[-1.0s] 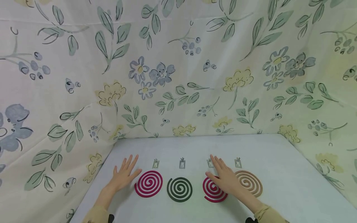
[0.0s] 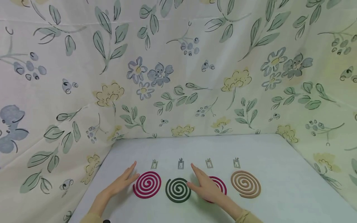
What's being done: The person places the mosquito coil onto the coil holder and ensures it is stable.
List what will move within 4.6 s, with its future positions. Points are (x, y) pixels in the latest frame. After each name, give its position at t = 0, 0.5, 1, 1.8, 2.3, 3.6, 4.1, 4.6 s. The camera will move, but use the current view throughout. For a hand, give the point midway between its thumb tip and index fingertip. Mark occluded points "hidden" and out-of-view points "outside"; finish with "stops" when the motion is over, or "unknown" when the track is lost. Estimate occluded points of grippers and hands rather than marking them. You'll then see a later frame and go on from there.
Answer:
magenta spiral mosquito coil: (147, 185) (147, 185) (147, 185) (147, 184) (147, 185) (148, 184) (150, 184) (152, 179)
left hand: (136, 169) (138, 173) (141, 180) (141, 183) (139, 185) (140, 185) (142, 184) (143, 180)
right hand: (189, 175) (180, 178) (170, 181) (158, 184) (155, 186) (155, 188) (158, 186) (160, 179)

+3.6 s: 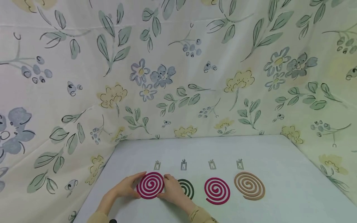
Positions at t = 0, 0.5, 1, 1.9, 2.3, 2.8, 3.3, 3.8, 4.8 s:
magenta spiral mosquito coil: (151, 185) (153, 185) (155, 179) (156, 165) (158, 165) (159, 163) (160, 163) (160, 162) (158, 161)
left hand: (143, 185) (145, 185) (146, 181) (142, 164) (143, 164) (147, 165) stops
right hand: (158, 189) (160, 187) (163, 180) (168, 167) (169, 167) (170, 165) (169, 166) (169, 166) (167, 165)

